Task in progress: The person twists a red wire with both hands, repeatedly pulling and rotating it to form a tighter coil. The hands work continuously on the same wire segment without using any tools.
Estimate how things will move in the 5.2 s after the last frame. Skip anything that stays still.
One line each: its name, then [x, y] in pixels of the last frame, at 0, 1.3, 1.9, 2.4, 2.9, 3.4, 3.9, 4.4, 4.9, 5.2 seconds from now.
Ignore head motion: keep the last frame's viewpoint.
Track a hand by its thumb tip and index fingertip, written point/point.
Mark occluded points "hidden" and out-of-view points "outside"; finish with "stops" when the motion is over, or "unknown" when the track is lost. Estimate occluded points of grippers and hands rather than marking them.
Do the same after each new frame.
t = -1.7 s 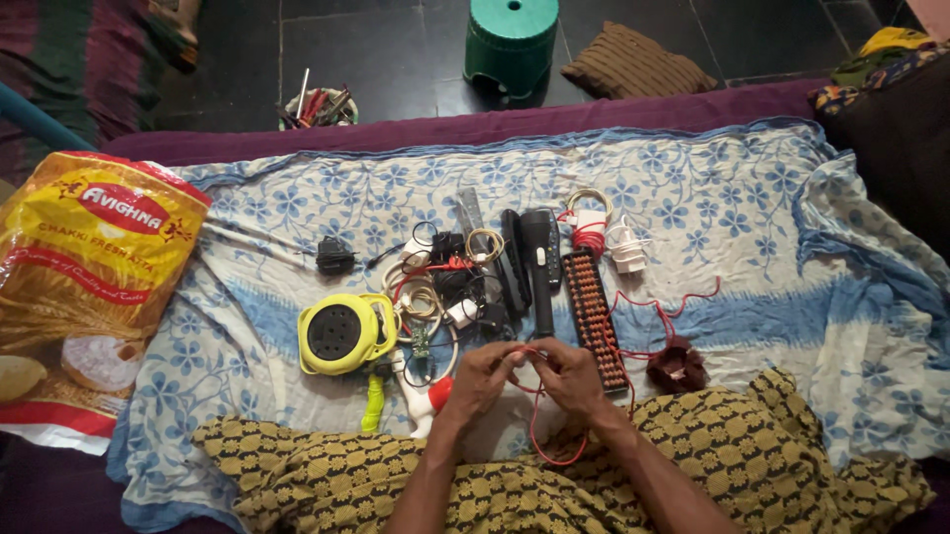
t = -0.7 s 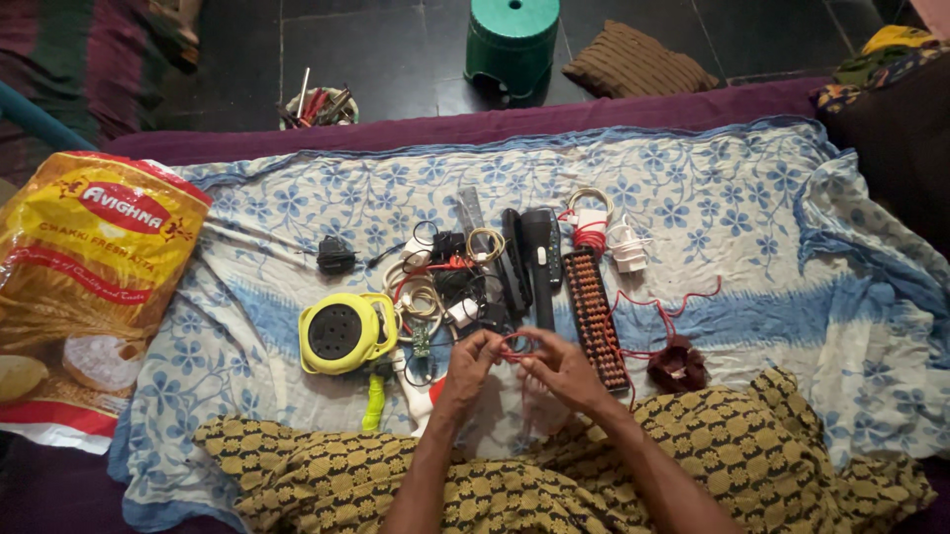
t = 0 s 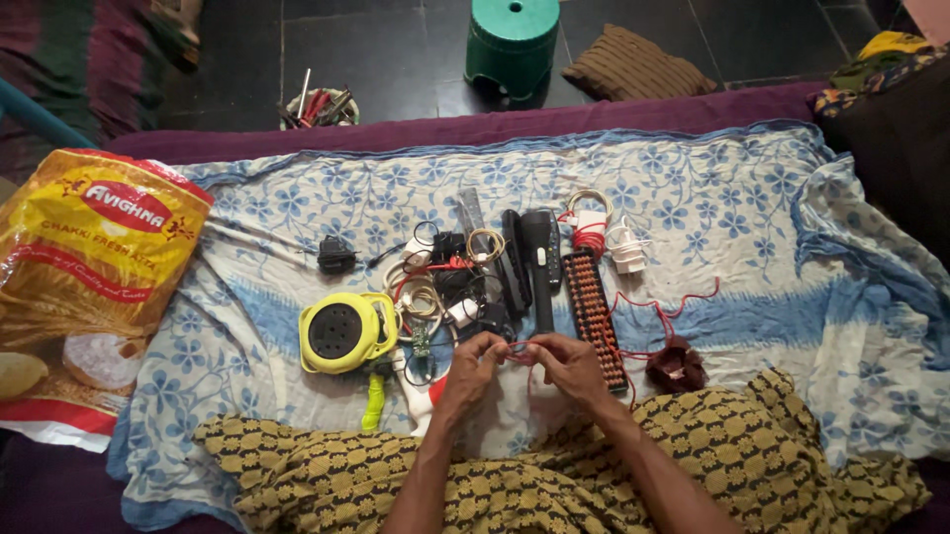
thin red wire: [520, 355] [518, 362] [517, 354] [532, 351] [526, 357] [537, 338] [537, 337] [537, 349] [536, 337] [537, 355]
left hand: [504, 344]/[507, 353] [509, 354]/[501, 363] [500, 342]/[495, 349] [521, 370]/[525, 361] [523, 363]/[527, 357] [516, 368]/[523, 358] [522, 365]/[523, 368] [519, 364]/[522, 361] [518, 365]/[522, 368] [520, 368]/[518, 374]
right hand: [534, 349]/[527, 346] [531, 361]/[532, 366] [539, 347]/[536, 343] [552, 342]/[553, 337] [526, 371]/[518, 355] [561, 328]/[553, 327] [566, 329]/[553, 325] [540, 348]/[531, 344] [560, 331]/[556, 323] [529, 357]/[519, 344]

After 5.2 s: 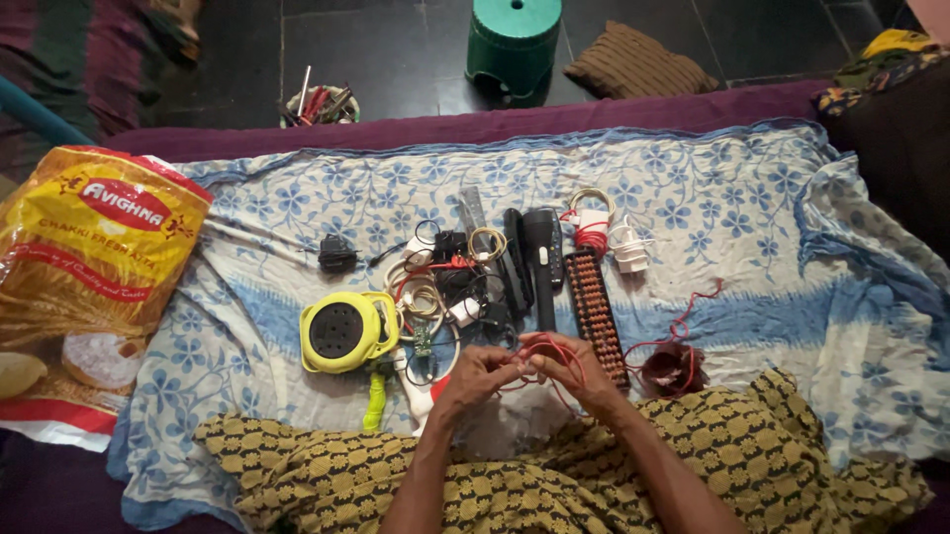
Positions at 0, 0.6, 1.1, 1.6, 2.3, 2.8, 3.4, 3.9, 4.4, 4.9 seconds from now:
thin red wire: [540, 356] [540, 350] [551, 343] [514, 325] [505, 346] [518, 347] [519, 348] [522, 337] [519, 336] [469, 325]
left hand: [522, 369]/[521, 375] [521, 366]/[527, 361] [514, 354]/[522, 359] [473, 329]/[489, 338] [485, 341]/[501, 353] [506, 350]/[517, 356] [501, 351]/[519, 362] [492, 338]/[508, 346] [473, 336]/[488, 345] [434, 319]/[447, 323]
right hand: [532, 358]/[522, 345] [541, 351]/[540, 350] [635, 300]/[637, 297] [543, 348]/[541, 337] [518, 393]/[506, 388] [516, 384]/[517, 370] [520, 380]/[517, 368] [574, 296]/[579, 294] [613, 249]/[626, 244] [621, 328]/[616, 317]

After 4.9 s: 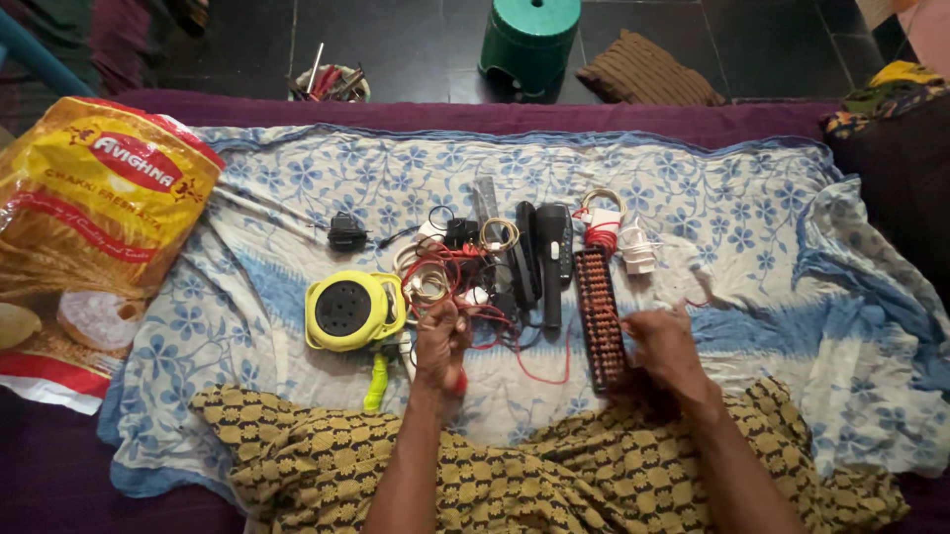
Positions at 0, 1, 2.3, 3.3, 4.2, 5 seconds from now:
thin red wire: [482, 311] [455, 304] [452, 301] [450, 301] [459, 300] [464, 300]
right hand: [629, 326]/[625, 315] [600, 351]/[601, 326] [867, 281]/[873, 279] [743, 280]/[734, 287] [744, 282]/[726, 286] [718, 284]/[710, 273]

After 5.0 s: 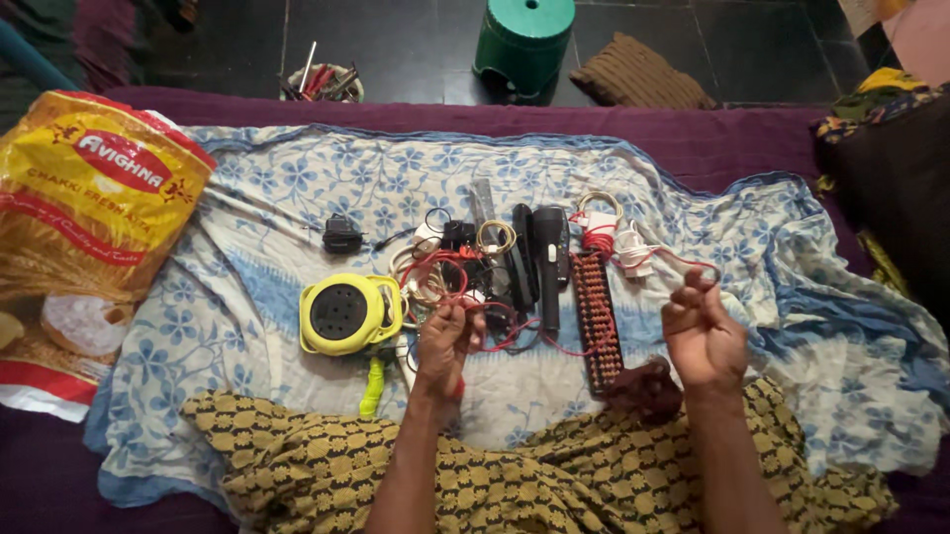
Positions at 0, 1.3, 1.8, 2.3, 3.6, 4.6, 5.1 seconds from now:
thin red wire: [463, 303] [456, 299] [453, 305] [469, 311] [510, 322] [587, 304] [612, 300]
left hand: [459, 307]/[471, 309] [450, 304]/[459, 301] [444, 303]/[449, 298] [443, 304]/[452, 304] [467, 304]/[474, 304] [459, 302]/[486, 303] [464, 303]/[506, 311]
right hand: [718, 286]/[710, 275] [760, 294]/[750, 292] [925, 345]/[930, 348] unknown

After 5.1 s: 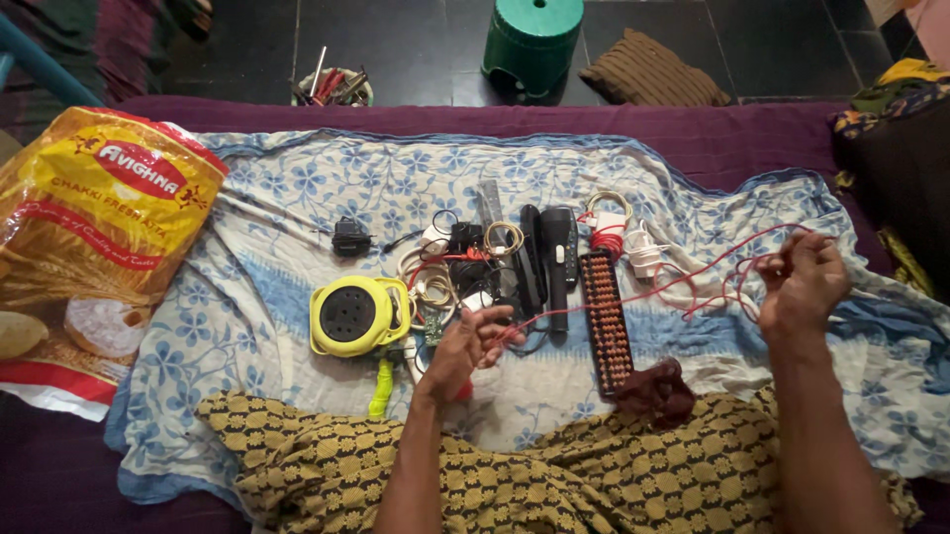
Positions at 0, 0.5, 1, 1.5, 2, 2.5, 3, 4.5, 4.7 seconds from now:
thin red wire: [616, 301] [622, 296] [535, 349] [517, 344] [520, 349] [519, 355] [523, 325] [502, 307] [489, 314]
left hand: [466, 306]/[510, 312] [452, 307]/[493, 295] [502, 334]/[506, 317] [507, 342]/[509, 331] [512, 344]/[513, 335] [514, 350]/[516, 344] [493, 325]/[502, 308] [437, 308]/[444, 302] [442, 304]/[450, 299]
right hand: [818, 227]/[796, 239] [833, 224]/[810, 234] [700, 288]/[693, 283] [528, 348]/[534, 324] [529, 354]/[538, 314] [541, 337]/[532, 338] [573, 278]/[568, 281] [934, 245]/[917, 234] [905, 277]/[889, 261]

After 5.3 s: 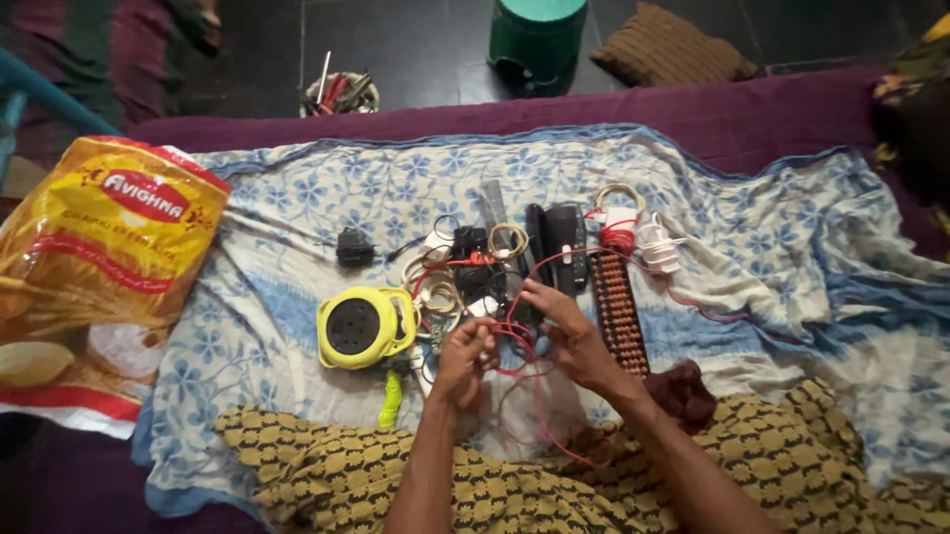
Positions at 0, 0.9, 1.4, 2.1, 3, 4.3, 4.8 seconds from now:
thin red wire: [517, 338] [519, 346] [511, 331] [508, 333] [496, 359] [572, 343] [528, 354]
right hand: [547, 327]/[526, 295] [514, 385]/[503, 337] [526, 359]/[536, 363] [606, 299]/[616, 303] [533, 348]/[529, 314] [745, 274]/[750, 284] [568, 310]/[563, 295]

